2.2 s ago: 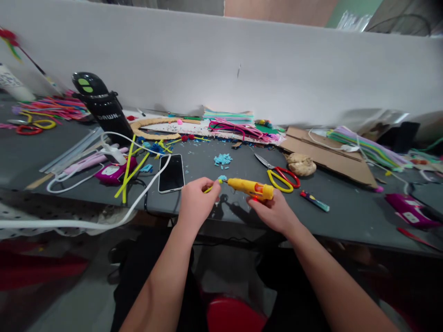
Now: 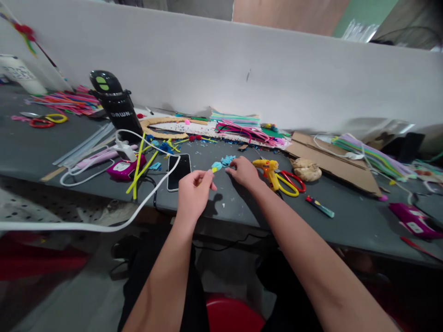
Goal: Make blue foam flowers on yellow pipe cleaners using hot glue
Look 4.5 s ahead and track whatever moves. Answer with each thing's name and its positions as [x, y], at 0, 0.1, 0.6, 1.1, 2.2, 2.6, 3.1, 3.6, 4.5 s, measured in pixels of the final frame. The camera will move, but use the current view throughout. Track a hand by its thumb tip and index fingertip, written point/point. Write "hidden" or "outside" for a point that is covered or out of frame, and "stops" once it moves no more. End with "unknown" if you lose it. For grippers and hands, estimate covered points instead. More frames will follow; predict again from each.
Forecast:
yellow pipe cleaner with blue flower head: [214, 170] [215, 171] [229, 174] [243, 177] [244, 178] [244, 179] [246, 182] stops
small blue foam piece: hidden hidden [239, 184] [245, 186] [245, 186] [249, 184] [253, 183] [254, 182] hidden
left hand: [214, 172]/[216, 179] [215, 172]/[216, 180] [231, 176]/[231, 183] [245, 180]/[243, 188] [247, 183]/[244, 195] [244, 182]/[245, 192] [247, 184]/[244, 193] [248, 185]/[245, 195] [250, 188]/[246, 195]
right hand: [228, 169]/[231, 169] [229, 168]/[229, 170] [241, 187]/[240, 187] [247, 188]/[246, 189] [248, 187]/[248, 191] [253, 186]/[252, 187] [255, 185]/[254, 187] [256, 184]/[256, 187] [259, 187]/[258, 188]

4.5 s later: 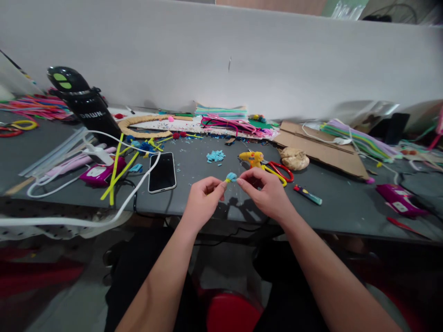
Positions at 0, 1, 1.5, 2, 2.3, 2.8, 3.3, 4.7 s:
yellow hot glue gun: [253, 159] [253, 159] [253, 159] [253, 159] [253, 159] [253, 159] [253, 159] [253, 180]
yellow pipe cleaner with blue flower head: [228, 180] [230, 183] [231, 184] [232, 186] [232, 186] [229, 183] [229, 181] [217, 182]
left hand: [230, 183]/[227, 191] [231, 184]/[226, 196] [231, 186]/[228, 195] [230, 188]/[229, 196] [230, 188]/[229, 195] [228, 185]/[228, 195] [226, 180]/[227, 193] [215, 184]/[217, 185]
right hand: [238, 181]/[239, 183] [239, 182]/[240, 184] [242, 183]/[243, 184] [240, 188]/[234, 181] [240, 188]/[235, 184] [251, 176]/[251, 179] [248, 169]/[256, 172] [245, 191]/[239, 185]

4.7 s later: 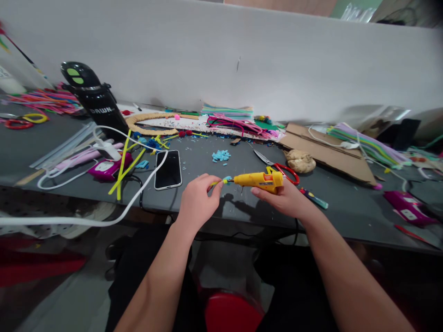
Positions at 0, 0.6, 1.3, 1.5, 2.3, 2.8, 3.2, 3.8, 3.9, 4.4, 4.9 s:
yellow hot glue gun: [262, 181] [260, 181] [261, 181] [261, 181] [265, 177] [259, 160] stops
yellow pipe cleaner with blue flower head: [224, 182] [224, 181] [224, 181] [224, 181] [224, 180] [222, 181] [219, 179] [210, 178] [211, 179] [212, 177] [209, 172]
left hand: [222, 183]/[223, 185] [222, 184]/[224, 186] [222, 183]/[224, 185] [222, 184]/[224, 185] [221, 182]/[223, 183] [220, 184]/[222, 184] [216, 182]/[218, 183] [207, 181]/[210, 183] [209, 181]/[211, 184] [210, 179]/[212, 181] [209, 175]/[209, 177]
right hand: [253, 192]/[246, 185] [252, 194]/[245, 185] [253, 194]/[246, 185] [253, 193]/[247, 186] [256, 188]/[256, 186] [254, 170]/[260, 168] [245, 158]/[242, 153] [219, 155]/[218, 156] [221, 153]/[219, 153] [229, 161]/[224, 160] [228, 169]/[226, 167]

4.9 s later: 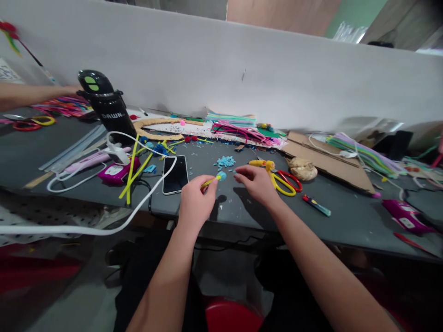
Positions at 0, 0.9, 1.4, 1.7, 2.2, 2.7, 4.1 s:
yellow pipe cleaner with blue flower head: [218, 178] [243, 182] [243, 183] [241, 182] [239, 184] [241, 186] [243, 189]
small blue foam piece: [233, 174] [239, 183] [243, 189] [243, 188] [249, 187] [247, 187] hidden
left hand: [219, 181]/[218, 183] [244, 187]/[242, 191] [243, 187]/[241, 193] [240, 187]/[239, 190] [237, 188]/[239, 190] [236, 191]/[241, 191] [239, 192]/[244, 192]
right hand: [236, 176]/[234, 173] [244, 191]/[244, 196] [245, 191]/[244, 194] [245, 191]/[244, 194] [253, 188]/[252, 191] stops

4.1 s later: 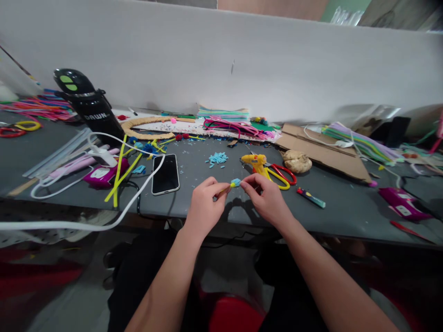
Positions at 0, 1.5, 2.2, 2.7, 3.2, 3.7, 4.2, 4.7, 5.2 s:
right hand: [242, 183]/[242, 187] [243, 195]/[236, 183] [242, 192]/[236, 184] [243, 190]/[236, 184] [246, 188]/[240, 180] [240, 186]/[238, 186] [239, 189]/[237, 188] [239, 189]/[237, 187] [244, 188]/[240, 182]

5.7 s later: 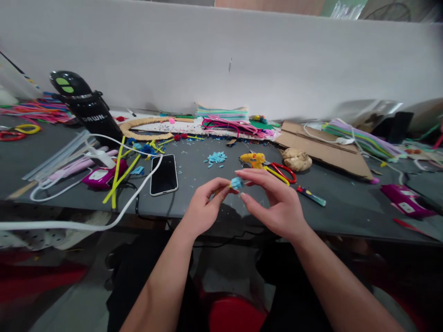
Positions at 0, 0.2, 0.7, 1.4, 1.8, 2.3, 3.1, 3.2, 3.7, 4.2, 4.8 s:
yellow hot glue gun: [255, 160] [255, 160] [255, 160] [255, 160] [254, 162] [251, 170] [243, 190] [243, 190] [243, 190] [244, 188] [252, 180]
yellow pipe cleaner with blue flower head: [234, 184] [235, 187] [233, 189] [207, 174] [210, 181] [209, 180] [212, 181] [212, 181] [211, 181] [212, 181] [210, 177]
left hand: [232, 188]/[236, 189] [232, 192]/[235, 188] [235, 193]/[238, 191] [206, 178]/[211, 182] [207, 183]/[211, 191] [206, 185]/[207, 193] [210, 185]/[211, 194] [210, 185]/[211, 194] [210, 185]/[211, 193] [210, 184]/[211, 193] [208, 181]/[211, 187]
right hand: [245, 196]/[238, 175] [248, 198]/[244, 175] [239, 202]/[238, 182] [248, 180]/[253, 189] [249, 171]/[256, 171] unknown

